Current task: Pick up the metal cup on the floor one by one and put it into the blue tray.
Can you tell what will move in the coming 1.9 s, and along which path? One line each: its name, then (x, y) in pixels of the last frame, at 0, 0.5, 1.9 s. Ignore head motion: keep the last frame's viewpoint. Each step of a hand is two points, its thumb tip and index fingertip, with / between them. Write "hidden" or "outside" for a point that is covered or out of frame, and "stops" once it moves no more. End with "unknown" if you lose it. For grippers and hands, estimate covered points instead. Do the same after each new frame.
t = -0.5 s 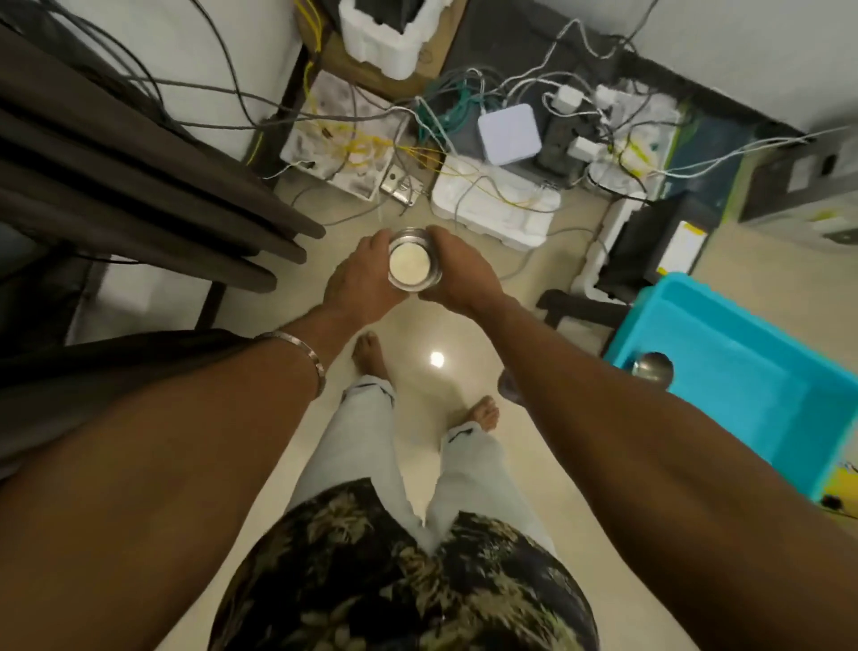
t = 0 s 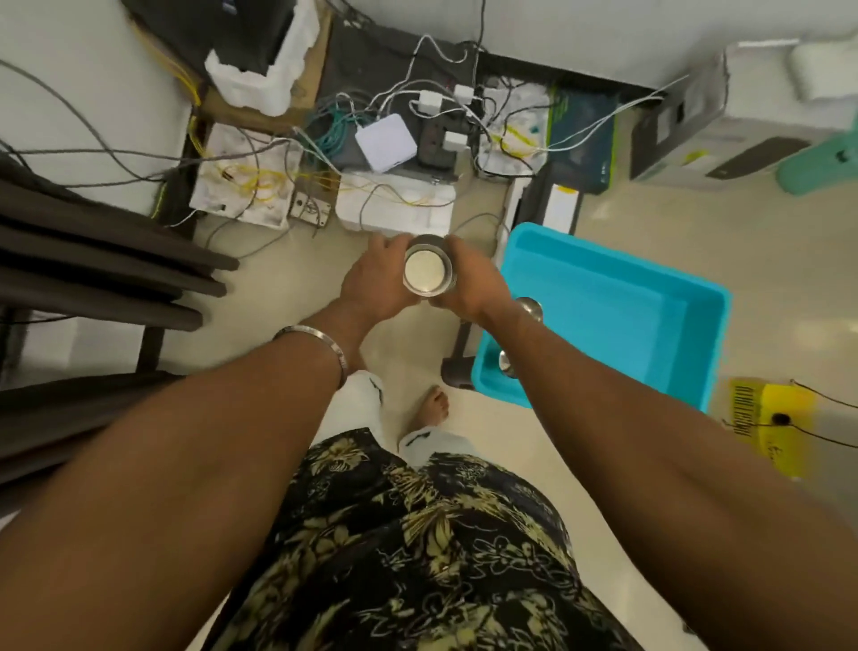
small steel cup: (428, 267) (540, 262) (542, 271)
left hand: (425, 303)/(411, 244) (533, 276)/(533, 236) (538, 277)/(541, 245)
right hand: (420, 293)/(435, 248) (520, 281)/(552, 250) (534, 284)/(557, 263)

